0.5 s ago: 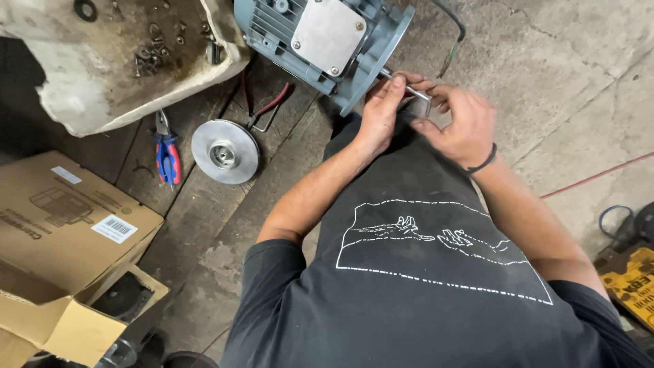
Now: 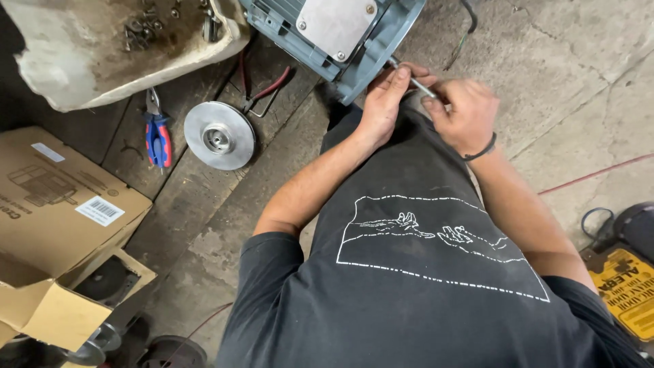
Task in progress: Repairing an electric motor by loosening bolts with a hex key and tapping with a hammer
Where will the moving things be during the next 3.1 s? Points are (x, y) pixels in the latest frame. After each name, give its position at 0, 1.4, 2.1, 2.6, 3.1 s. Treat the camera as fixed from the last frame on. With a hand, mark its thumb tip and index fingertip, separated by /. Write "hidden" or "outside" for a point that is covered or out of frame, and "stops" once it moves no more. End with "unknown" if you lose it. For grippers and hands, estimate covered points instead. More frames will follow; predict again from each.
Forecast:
silver L-shaped hex key: (422, 88) (422, 91) (421, 87) (421, 87) (413, 76)
left hand: (406, 71)/(424, 75) (408, 70)/(427, 73) (407, 67)/(436, 65) (405, 62)/(441, 57) (416, 73)/(442, 72)
right hand: (426, 98)/(432, 99) (409, 116)/(430, 86) (442, 66)/(409, 83) (414, 82)/(440, 90) (423, 88)/(440, 112)

